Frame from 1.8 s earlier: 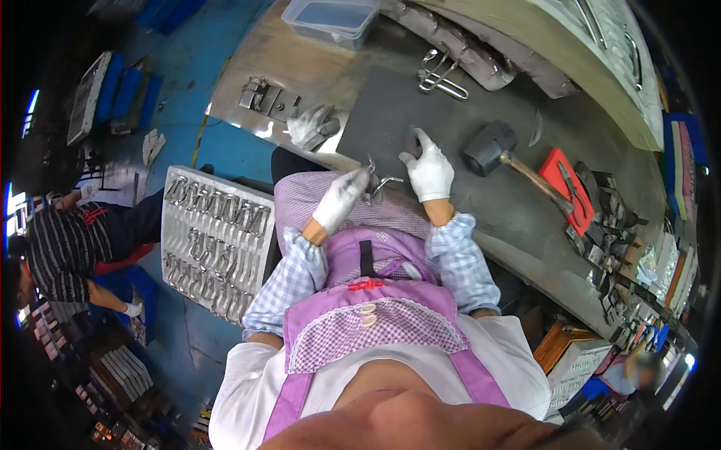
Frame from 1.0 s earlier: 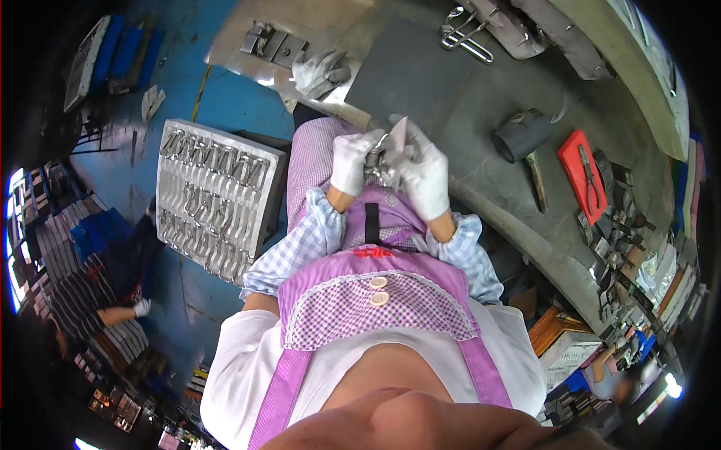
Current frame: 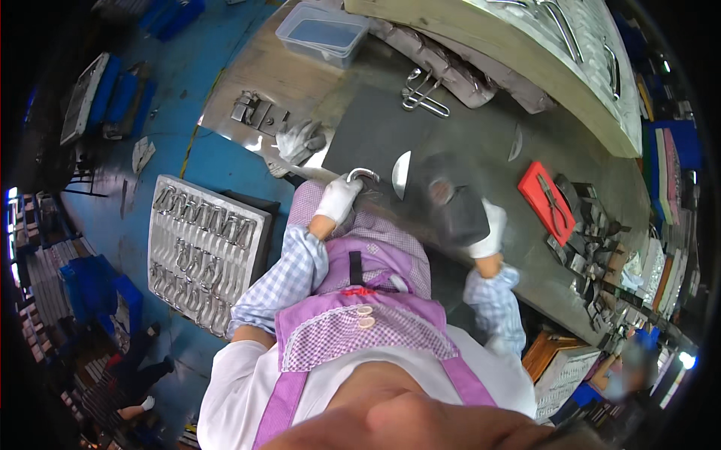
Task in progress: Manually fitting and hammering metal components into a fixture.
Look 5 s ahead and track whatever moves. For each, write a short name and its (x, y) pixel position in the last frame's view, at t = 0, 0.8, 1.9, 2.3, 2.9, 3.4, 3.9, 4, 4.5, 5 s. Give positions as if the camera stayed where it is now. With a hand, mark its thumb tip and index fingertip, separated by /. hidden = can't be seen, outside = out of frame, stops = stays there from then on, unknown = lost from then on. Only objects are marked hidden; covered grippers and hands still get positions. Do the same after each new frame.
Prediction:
black rubber mallet: (456, 208) (485, 185) stops
half-moon metal gauge: (401, 174) (364, 205) (390, 144) (399, 144) (395, 144) (389, 145) (388, 147) (384, 146) (394, 156) (394, 156)
curved chrome handle piece: (363, 177) (352, 224) (225, 277) (242, 277) hidden hidden hidden hidden hidden hidden
bunch of chrome handle pieces: hidden hidden (192, 277) (192, 277) (192, 277) (192, 273) (197, 273) (187, 280) (306, 194) (381, 99)
curved chrome handle piece: hidden hidden hidden hidden hidden hidden hidden hidden (328, 183) (438, 129)
left hand: (362, 185)/(363, 181) (351, 212)/(360, 204) (231, 267)/(230, 272) (225, 280)/(226, 284) (220, 260)/(210, 269) (215, 265)/(214, 267) (209, 272)/(209, 273) (201, 278)/(196, 281) (299, 192)/(298, 180) (374, 78)/(370, 89)
right hand: (456, 204)/(460, 198) (360, 220)/(367, 189) (397, 152)/(400, 134) (406, 152)/(410, 136) (404, 151)/(407, 135) (398, 152)/(400, 135) (397, 153)/(399, 137) (396, 154)/(397, 137) (332, 199)/(317, 154) (440, 126)/(442, 117)

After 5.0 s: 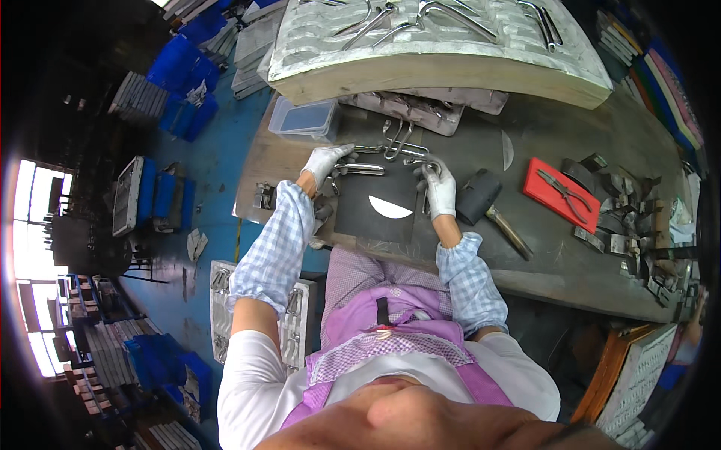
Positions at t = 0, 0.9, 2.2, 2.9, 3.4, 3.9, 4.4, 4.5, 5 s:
half-moon metal gauge: (390, 208) (390, 208) (393, 202) (358, 258) (396, 225) (396, 225) (395, 234) (383, 245) (350, 258)
bunch of chrome handle pieces: (358, 163) (336, 159) stops
curved chrome handle piece: (422, 169) (357, 213) (368, 251) (363, 274) (356, 231) (382, 235) (381, 263) (379, 267) (359, 276)
left hand: (351, 146)/(354, 156) (355, 215)/(359, 208) (363, 245)/(368, 242) (354, 260)/(361, 254) (353, 240)/(351, 234) (378, 246)/(368, 248) (367, 246)/(378, 249) (368, 253)/(378, 250) (350, 262)/(359, 258)
right hand: (421, 166)/(423, 156) (370, 233)/(374, 209) (390, 220)/(400, 206) (361, 275)/(357, 244) (490, 226)/(506, 215) (473, 219)/(477, 200) (397, 246)/(407, 224) (391, 251)/(393, 226) (365, 274)/(360, 247)

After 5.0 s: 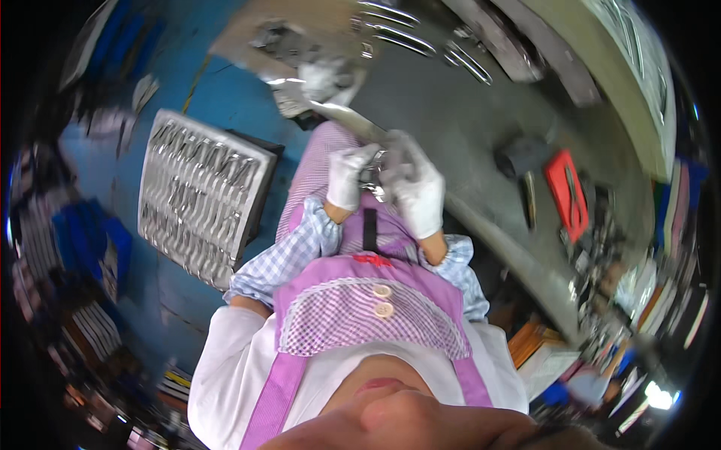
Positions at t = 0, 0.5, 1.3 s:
half-moon metal gauge: (394, 155) (457, 114) (454, 115)
curved chrome handle piece: (373, 173) (218, 197) hidden
left hand: (370, 152)/(381, 152) (227, 192)/(222, 194) (190, 194)/(185, 205)
right hand: (390, 176)/(395, 141) (466, 120)/(476, 108) (466, 119)/(473, 107)

